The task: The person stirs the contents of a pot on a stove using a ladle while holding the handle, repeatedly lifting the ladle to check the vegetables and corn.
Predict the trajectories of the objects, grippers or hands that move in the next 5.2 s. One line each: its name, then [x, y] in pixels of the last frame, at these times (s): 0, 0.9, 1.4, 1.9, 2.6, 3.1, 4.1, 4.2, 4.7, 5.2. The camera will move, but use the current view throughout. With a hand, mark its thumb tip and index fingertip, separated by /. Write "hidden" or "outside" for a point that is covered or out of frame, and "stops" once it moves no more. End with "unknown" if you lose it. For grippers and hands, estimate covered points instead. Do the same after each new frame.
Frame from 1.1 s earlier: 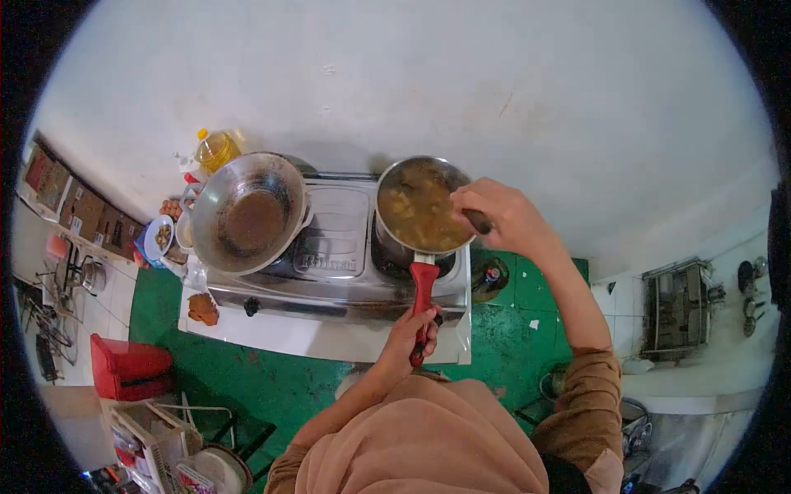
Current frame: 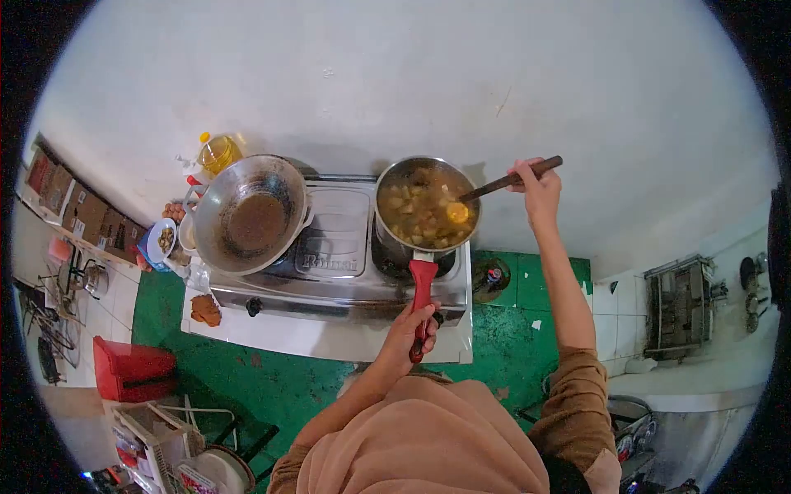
metal ladle with dark wooden handle: [489, 188] [466, 250] [470, 279] [462, 257] [462, 220] [476, 249] [452, 186] [458, 180] [489, 189] [488, 197]
right hand: [519, 161]/[517, 167] [484, 305]/[488, 301] [496, 341]/[501, 333] [476, 279]/[474, 267] [484, 258]/[485, 250] [504, 287]/[505, 283] [444, 181]/[456, 174] [446, 165]/[460, 163] [502, 159]/[502, 169] [531, 176]/[526, 180]

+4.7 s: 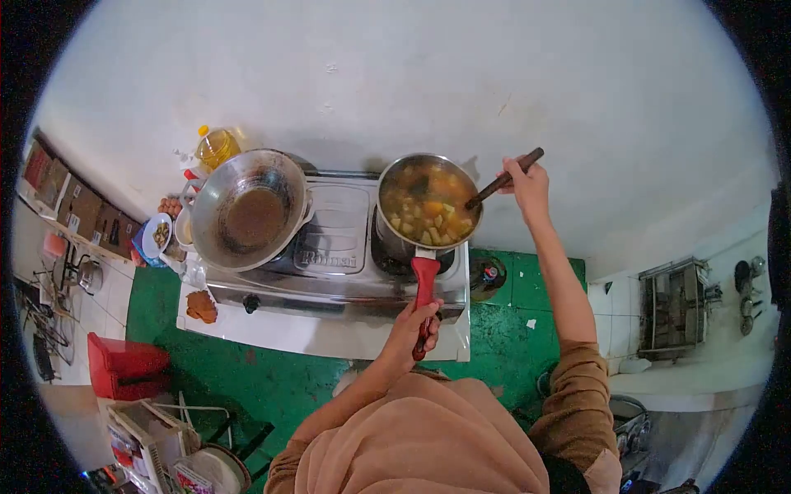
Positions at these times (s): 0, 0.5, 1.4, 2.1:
metal ladle with dark wooden handle: [492, 188] [491, 196] [495, 203] [463, 248]
right hand: [505, 159]/[505, 168] [534, 176]/[529, 179] [529, 208]/[528, 208] [493, 311]/[485, 297]

